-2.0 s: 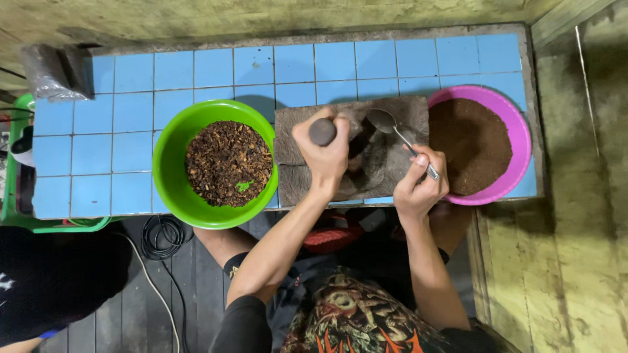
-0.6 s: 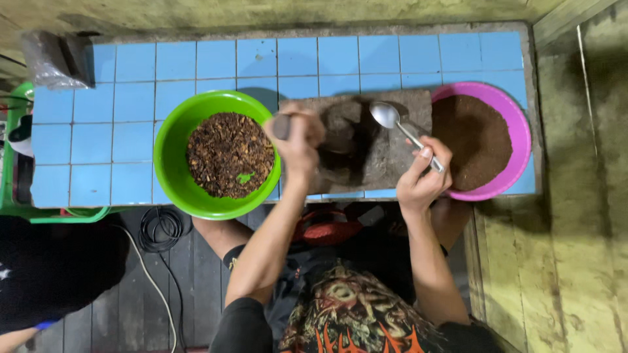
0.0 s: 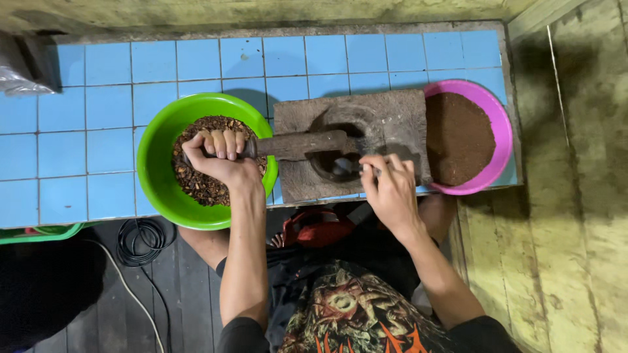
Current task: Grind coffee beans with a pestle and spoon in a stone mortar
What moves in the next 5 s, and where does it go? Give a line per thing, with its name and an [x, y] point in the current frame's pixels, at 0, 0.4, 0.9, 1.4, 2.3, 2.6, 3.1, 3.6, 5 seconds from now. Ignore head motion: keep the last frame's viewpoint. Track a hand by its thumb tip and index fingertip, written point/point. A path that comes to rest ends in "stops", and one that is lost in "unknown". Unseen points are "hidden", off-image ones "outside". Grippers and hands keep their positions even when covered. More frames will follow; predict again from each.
metal spoon: [359, 169] [397, 152] [379, 148] [380, 139] [373, 141] [366, 132] [345, 147] [361, 166] [359, 144]
left hand: [201, 133]/[208, 155] [202, 139]/[211, 159] [203, 141]/[213, 160] [202, 140]/[212, 159] [202, 145]/[213, 163] [202, 149]/[213, 165] stops
right hand: [365, 166]/[361, 164] [426, 155]/[421, 151] [402, 149]/[395, 145] [402, 140]/[397, 135] [388, 140]/[386, 135] [372, 136]/[369, 131] [349, 154]/[345, 148] [371, 163]/[365, 161] [372, 147]/[368, 144]

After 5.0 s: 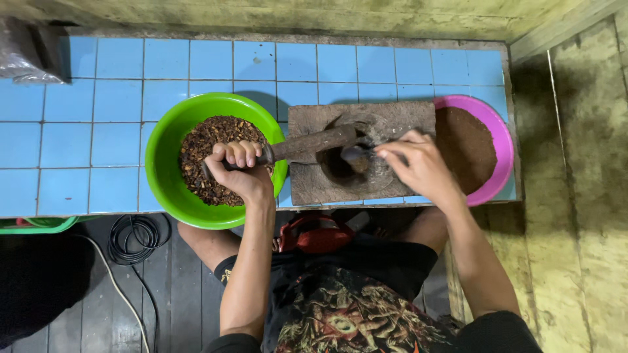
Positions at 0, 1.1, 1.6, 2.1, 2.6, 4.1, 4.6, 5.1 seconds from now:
dark brown pestle: [286, 149] [285, 150] [285, 150] [283, 151] [286, 151] [287, 149] [288, 150] [325, 145]
metal spoon: [371, 152] [371, 143] [355, 166] [367, 156] [371, 141] [377, 157] [399, 145] [431, 145]
left hand: [221, 149]/[229, 166] [223, 151]/[231, 167] [223, 151]/[231, 167] [221, 150]/[230, 166] [222, 150]/[230, 166] [223, 150]/[231, 167] [224, 151]/[232, 167] [298, 134]/[293, 156]
right hand: [384, 155]/[380, 152] [381, 151]/[375, 147] [356, 172]/[351, 168] [377, 166]/[373, 162] [373, 154]/[366, 150] [386, 160]/[383, 159] [414, 149]/[407, 149] [460, 160]/[444, 158]

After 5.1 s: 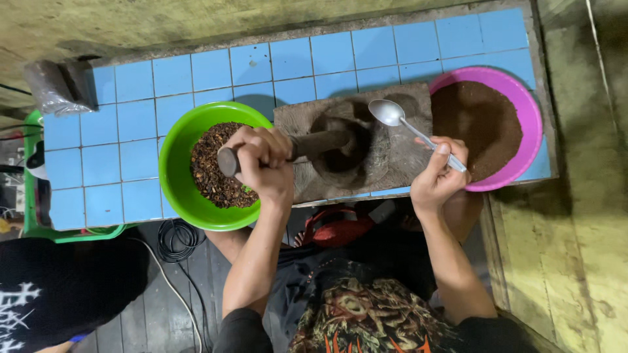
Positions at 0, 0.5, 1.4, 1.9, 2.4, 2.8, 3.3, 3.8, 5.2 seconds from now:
dark brown pestle: [292, 148] [320, 161] [318, 158] [314, 163] [313, 157] [309, 160] [313, 159] [310, 157] [331, 161]
metal spoon: [416, 132] [416, 134] [415, 132] [412, 134] [411, 134] [407, 132] [409, 135] [403, 134] [401, 132]
left hand: [262, 141]/[262, 163] [338, 141]/[337, 165] [337, 135]/[334, 161] [326, 140]/[332, 164] [318, 135]/[327, 157] [296, 139]/[306, 171] [324, 137]/[331, 161] [320, 136]/[325, 158] [344, 140]/[345, 159]
right hand: [448, 146]/[433, 145] [444, 146]/[428, 147] [446, 147]/[430, 146] [441, 146]/[425, 145] [438, 146]/[423, 145] [435, 145]/[421, 143] [433, 146]/[419, 144] [425, 145]/[415, 142] [419, 142]/[410, 139]

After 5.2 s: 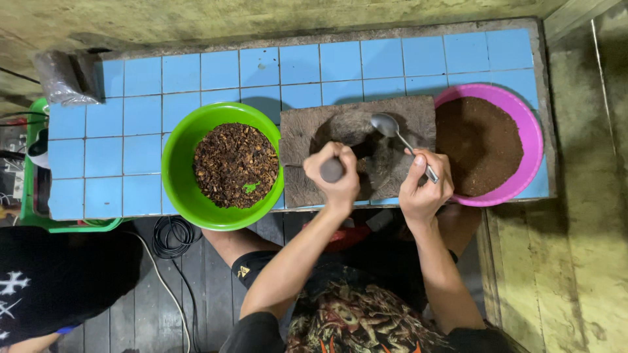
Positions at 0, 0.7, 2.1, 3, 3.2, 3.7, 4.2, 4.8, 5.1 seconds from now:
dark brown pestle: [334, 168] [332, 169] [324, 162] [330, 159] [329, 157] [337, 161] [315, 159] [323, 143] [339, 139]
left hand: [348, 148]/[348, 167] [347, 152]/[344, 170] [347, 141]/[342, 165] [346, 142]/[343, 163] [341, 140]/[339, 163] [351, 144]/[349, 165] [335, 134]/[336, 162] [338, 127]/[338, 149] [359, 131]/[352, 146]

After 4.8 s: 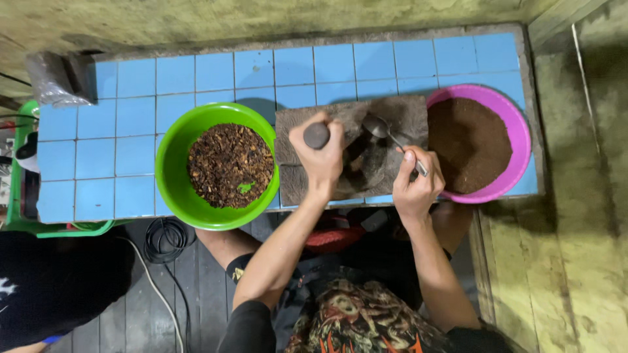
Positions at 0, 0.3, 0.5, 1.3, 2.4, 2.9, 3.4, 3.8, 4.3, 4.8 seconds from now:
dark brown pestle: [321, 138] [336, 135] [335, 149] [325, 138] [336, 137] [318, 142] [331, 144] [341, 148] [325, 155] [332, 151]
left hand: [335, 123]/[335, 145] [355, 127]/[348, 141] [356, 138]/[346, 155] [345, 129]/[341, 147] [357, 124]/[350, 139] [339, 125]/[333, 147] [346, 131]/[339, 150] [359, 136]/[349, 151] [346, 138]/[338, 160] [354, 137]/[344, 157]

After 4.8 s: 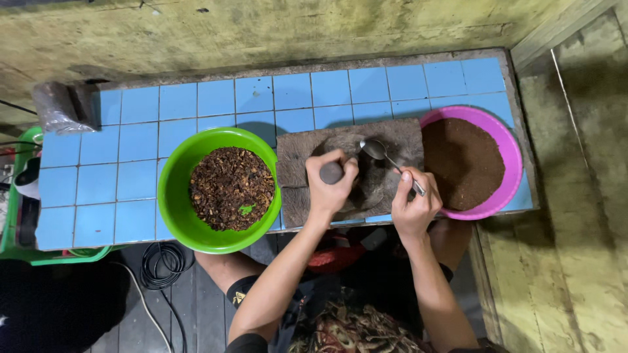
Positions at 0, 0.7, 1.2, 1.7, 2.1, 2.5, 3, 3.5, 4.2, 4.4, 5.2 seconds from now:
dark brown pestle: [333, 173] [339, 180] [334, 168] [320, 171] [342, 160] [327, 175] [331, 174] [337, 179] [345, 182] [339, 170] [334, 183]
left hand: [354, 160]/[345, 178] [358, 168]/[349, 184] [354, 158]/[345, 176] [342, 150]/[341, 178] [355, 144]/[348, 167] [344, 156]/[340, 179] [345, 158]/[339, 180] [351, 162]/[344, 183] [363, 170]/[353, 186] [356, 157]/[345, 175] [354, 165]/[347, 186]

